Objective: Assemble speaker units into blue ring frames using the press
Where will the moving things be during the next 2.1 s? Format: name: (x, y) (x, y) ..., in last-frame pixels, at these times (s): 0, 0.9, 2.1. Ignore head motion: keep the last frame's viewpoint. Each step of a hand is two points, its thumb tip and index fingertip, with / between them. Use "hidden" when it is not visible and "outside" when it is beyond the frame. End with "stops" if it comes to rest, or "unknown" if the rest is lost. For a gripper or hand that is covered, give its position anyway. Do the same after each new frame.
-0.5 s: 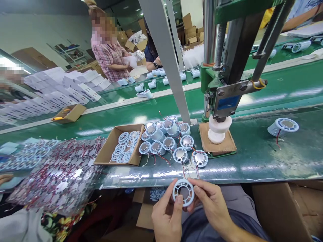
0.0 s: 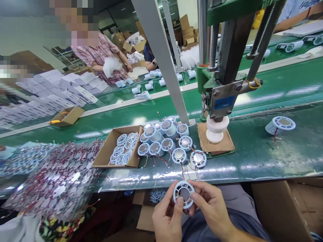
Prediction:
right hand: (189, 193)/(183, 183) (191, 206)/(188, 185) (189, 208)/(183, 190)

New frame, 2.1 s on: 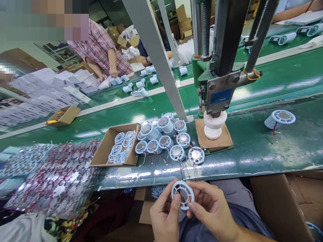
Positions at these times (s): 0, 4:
blue speaker unit with wires: (196, 155) (222, 170)
right hand: (186, 205)/(180, 187) (225, 169)/(226, 157)

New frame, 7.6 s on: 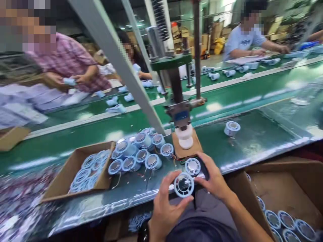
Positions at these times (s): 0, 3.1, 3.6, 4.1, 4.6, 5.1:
light blue spoked ring frame: (184, 185) hidden hidden (186, 193) (183, 182) (181, 183)

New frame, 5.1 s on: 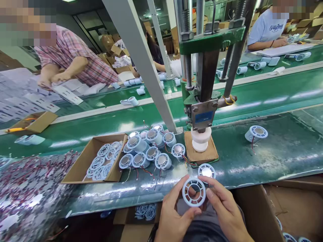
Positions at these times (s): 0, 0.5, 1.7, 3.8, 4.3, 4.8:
light blue spoked ring frame: (194, 192) (194, 191) (189, 185) hidden (201, 141) (200, 146)
blue speaker unit with wires: (206, 173) (206, 173) (205, 176) hidden (201, 137) (200, 141)
left hand: (199, 208)/(187, 177) (198, 207)/(185, 175) (196, 191)/(185, 175) unknown
right hand: (206, 189)/(195, 179) (204, 190)/(194, 179) (210, 183)/(201, 164) unknown

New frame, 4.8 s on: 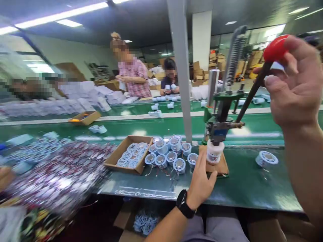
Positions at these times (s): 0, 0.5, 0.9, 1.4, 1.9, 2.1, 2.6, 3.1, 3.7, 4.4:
light blue spoked ring frame: (213, 157) (216, 155) (246, 152) (251, 154) stops
blue speaker unit with wires: (214, 153) (216, 151) (245, 155) (250, 155) stops
light blue spoked ring frame: hidden hidden (129, 143) (190, 190) (193, 195) (194, 196) (189, 197) (186, 203) (187, 202) hidden
left hand: (211, 171)/(208, 152) (138, 147)/(136, 144) (134, 143)/(131, 145) (189, 187)/(187, 199) (186, 195)/(186, 205) (187, 195)/(187, 205) (182, 198)/(184, 188) (184, 213)/(182, 189) (189, 215)/(184, 189) (152, 203)/(150, 203)
right hand: (266, 84)/(274, 48) (210, 151)/(222, 139) (243, 154)/(239, 148) (197, 194)/(197, 178) (199, 197)/(195, 184) (199, 198)/(195, 185) (194, 199)/(190, 187) (193, 210)/(189, 195) (194, 207)/(190, 193) (203, 184)/(197, 180)

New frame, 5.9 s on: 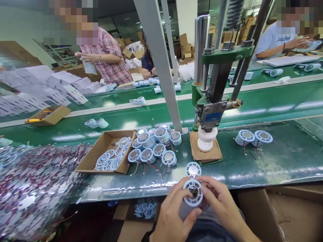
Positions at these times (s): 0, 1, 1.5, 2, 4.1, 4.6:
light blue spoked ring frame: (193, 192) (192, 201) (186, 201) (193, 184) (193, 209) (190, 208)
blue speaker unit with wires: (193, 171) (193, 171) (193, 171) (195, 175) (199, 203) (196, 202)
left hand: (199, 207)/(196, 197) (199, 223)/(185, 188) (194, 221)/(181, 186) (200, 183)/(191, 167) (208, 215)/(196, 187) (202, 214)/(194, 186)
right hand: (197, 186)/(190, 185) (200, 204)/(189, 188) (205, 175)/(203, 156) (200, 183)/(197, 164) unknown

